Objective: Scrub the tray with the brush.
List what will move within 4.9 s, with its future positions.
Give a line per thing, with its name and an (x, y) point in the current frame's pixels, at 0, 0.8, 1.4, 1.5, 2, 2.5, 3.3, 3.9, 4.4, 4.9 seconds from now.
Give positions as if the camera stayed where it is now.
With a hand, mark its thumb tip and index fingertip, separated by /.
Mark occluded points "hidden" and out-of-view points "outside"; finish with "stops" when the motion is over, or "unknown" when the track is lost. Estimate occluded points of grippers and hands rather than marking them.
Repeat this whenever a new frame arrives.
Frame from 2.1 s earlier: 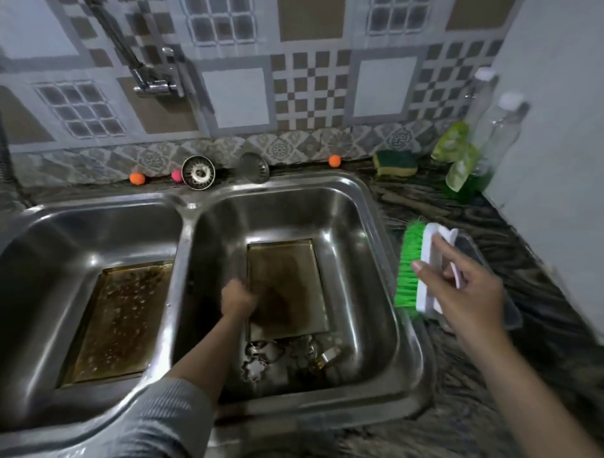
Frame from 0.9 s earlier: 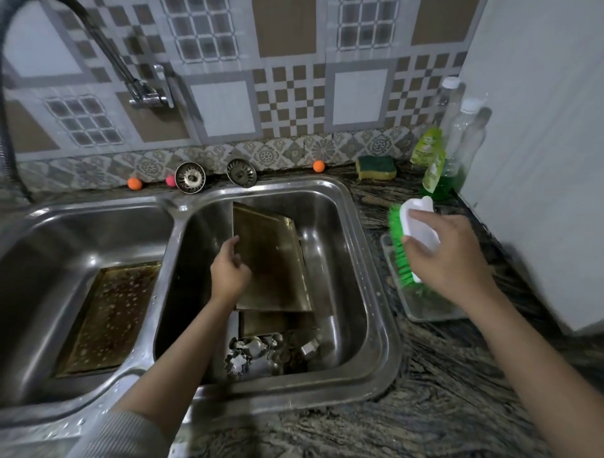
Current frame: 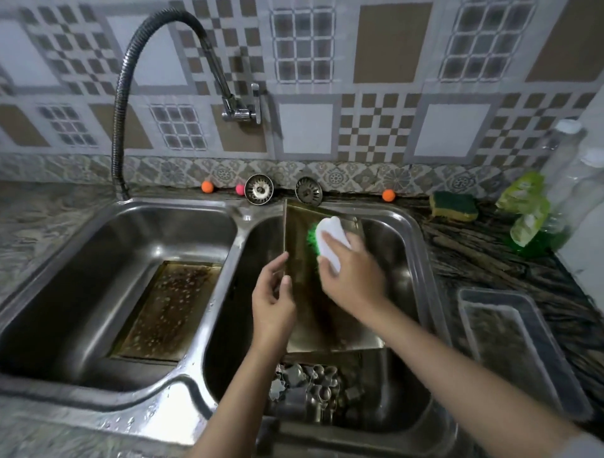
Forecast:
white scrub brush with green bristles: (328, 244) (308, 246) (354, 272) (395, 256) (398, 267) (415, 280) (362, 273) (325, 289) (350, 291) (364, 255)
stained rectangular metal tray: (323, 281) (330, 269) (289, 264) (287, 266) (313, 282) (352, 314) (351, 331) (340, 286) (305, 299) (339, 319)
left hand: (286, 278)/(290, 254) (285, 267)/(288, 243) (233, 270)/(237, 244) (225, 273)/(229, 247) (250, 291)/(253, 264) (327, 288)/(325, 268) (318, 305)/(319, 269) (305, 283)/(296, 248) (275, 291)/(263, 257) (307, 304)/(302, 272)
right hand: (322, 255)/(325, 229) (302, 260)/(302, 229) (349, 280)/(355, 241) (380, 262)/(399, 220) (363, 296)/(383, 250) (377, 301)/(386, 273) (348, 281)/(367, 235) (319, 321)/(314, 272) (341, 310)/(338, 272) (350, 262)/(357, 234)

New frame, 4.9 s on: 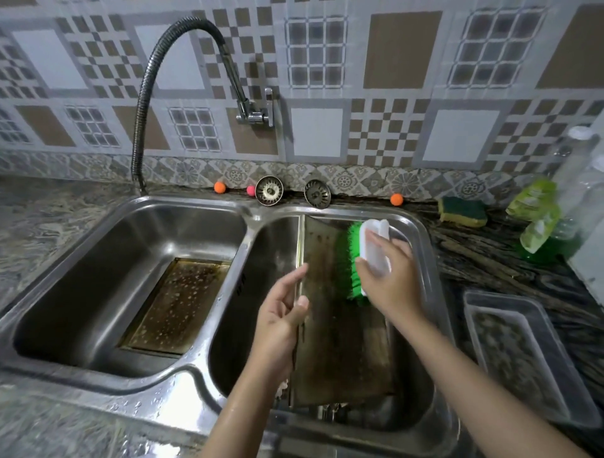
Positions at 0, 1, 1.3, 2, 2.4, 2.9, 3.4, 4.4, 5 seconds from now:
white scrub brush with green bristles: (369, 255) (359, 289) (381, 293) (352, 277) (257, 273) (273, 305) (336, 302) (501, 327) (403, 304)
stained rectangular metal tray: (342, 314) (327, 306) (339, 310) (280, 301) (190, 262) (192, 295) (186, 295) stops
stained rectangular metal tray: (318, 337) (318, 337) (318, 337) (318, 337) (318, 337) (318, 337) (318, 337) (340, 292) (332, 289)
left hand: (312, 299)/(308, 268) (291, 274)/(329, 270) (295, 279)/(336, 276) (232, 318)/(240, 297) (141, 279)/(148, 264) (151, 302)/(160, 290) (284, 273)/(283, 263) (324, 283)/(327, 265) (293, 279)/(301, 258)
right hand: (355, 261)/(363, 234) (328, 311)/(342, 279) (347, 322)/(347, 291) (319, 297)/(320, 274) (242, 264)/(250, 257) (261, 300)/(269, 292) (318, 310)/(332, 312) (488, 344)/(492, 313) (391, 303)/(400, 277)

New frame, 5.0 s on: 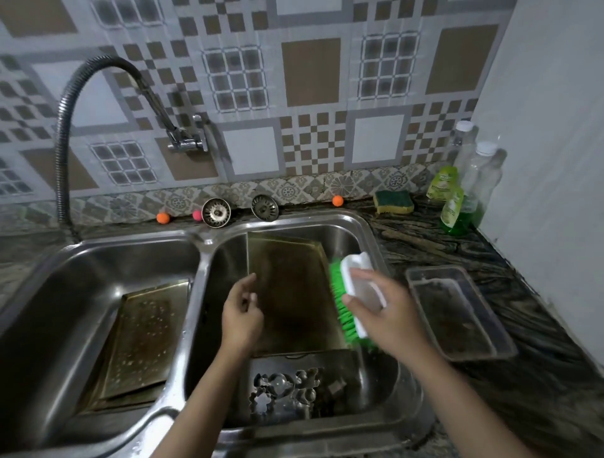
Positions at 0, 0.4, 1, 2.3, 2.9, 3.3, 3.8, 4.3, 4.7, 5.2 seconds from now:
white scrub brush with green bristles: (355, 295) (271, 272) (298, 258) (289, 284) (331, 262) (315, 262) (309, 268) (277, 285) (231, 314) (273, 286)
stained rectangular metal tray: (293, 296) (285, 320) (286, 314) (269, 295) (259, 286) (271, 286) (280, 296) (278, 316) (239, 296) (247, 312)
left hand: (254, 295)/(258, 274) (235, 316)/(239, 290) (233, 303)/(240, 282) (220, 294)/(223, 274) (203, 296)/(205, 276) (207, 301)/(208, 280) (262, 275)/(268, 258) (250, 296)/(246, 265) (198, 293)/(191, 262) (198, 309)/(196, 273)
right hand: (345, 296)/(348, 272) (263, 281)/(266, 256) (290, 261)/(294, 242) (278, 294)/(280, 270) (316, 269)/(328, 238) (293, 289)/(299, 252) (290, 290)/(283, 268) (262, 299)/(269, 269) (224, 338)/(223, 297) (261, 297)/(265, 266)

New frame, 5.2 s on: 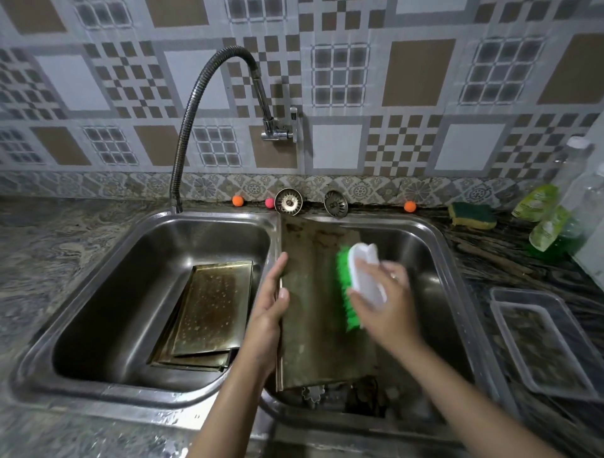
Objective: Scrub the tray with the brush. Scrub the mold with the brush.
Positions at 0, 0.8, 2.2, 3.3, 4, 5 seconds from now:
white scrub brush with green bristles: (360, 281) (398, 313) (261, 260) (334, 295) (488, 332) (551, 317)
stained rectangular metal tray: (323, 302) (343, 329) (238, 275) (217, 298) stops
small metal cookie cutter mold: hidden hidden hidden hidden (336, 365) (407, 328)
left hand: (293, 291)/(292, 256) (327, 324)/(318, 288) (179, 298)/(182, 278) (264, 284)/(264, 272) (346, 377)/(341, 356) (416, 332)/(403, 301)
right hand: (347, 290)/(353, 261) (382, 323)/(393, 292) (243, 275)/(243, 260) (323, 298)/(331, 290) (474, 340)/(490, 331) (546, 314)/(545, 289)

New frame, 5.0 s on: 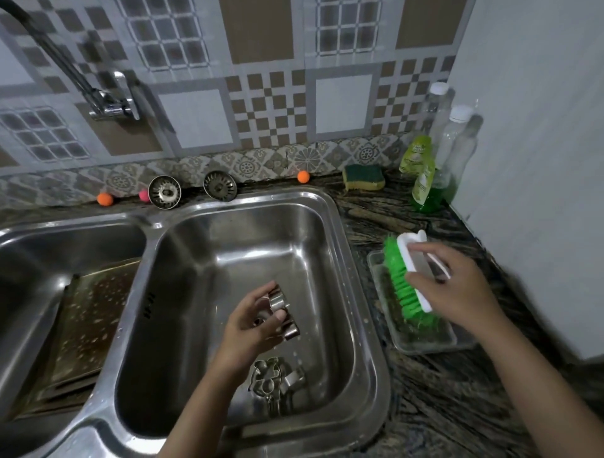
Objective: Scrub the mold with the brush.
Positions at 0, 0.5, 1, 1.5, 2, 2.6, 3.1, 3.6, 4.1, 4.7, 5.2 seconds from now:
white scrub brush with green bristles: (411, 276) (282, 290) (289, 293) (295, 300) (301, 297) (293, 316) (290, 309) (287, 299) (279, 325) (227, 340) (273, 326)
small metal cookie cutter mold: (280, 315) (266, 309) (273, 332) (267, 323) (268, 313) (270, 319) (271, 327) (269, 340) (46, 349) (41, 426) (55, 426)
left hand: (287, 319)/(278, 286) (283, 316)/(277, 288) (280, 329)/(285, 303) (276, 318)/(278, 299) (279, 319)/(277, 302) (279, 318)/(280, 298) (278, 328)/(281, 307) (275, 336)/(278, 310) (62, 350)/(54, 325) (58, 403)/(47, 390) (227, 397)/(220, 357)
right hand: (406, 273)/(405, 248) (281, 287)/(278, 262) (286, 287)/(287, 267) (292, 292)/(296, 271) (296, 290)/(301, 270) (293, 309)/(297, 287) (288, 303)/(290, 282) (283, 293)/(285, 275) (274, 316)/(277, 294) (223, 332)/(225, 309) (272, 320)/(271, 295)

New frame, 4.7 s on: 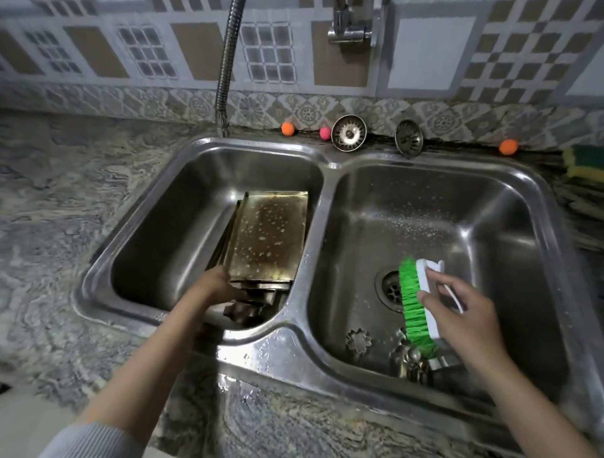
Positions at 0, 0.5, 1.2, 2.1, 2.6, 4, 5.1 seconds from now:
white scrub brush with green bristles: (421, 302) (498, 310) outside (592, 311) (474, 292) (471, 296) (460, 312)
flower-shaped metal cookie cutter mold: (359, 342) (362, 351) (429, 297) (478, 283) (439, 292) (429, 322) (433, 299)
left hand: (247, 296)/(237, 282) (384, 350)/(374, 310) (428, 298)/(430, 286) (483, 285)/(482, 270) (441, 293)/(447, 282) (431, 303)/(427, 280) (444, 297)/(446, 281)
right hand: (419, 294)/(423, 271) (494, 304)/(507, 278) outside (592, 298)/outside (474, 277)/(481, 264) (485, 285)/(482, 274) (461, 299)/(470, 280)

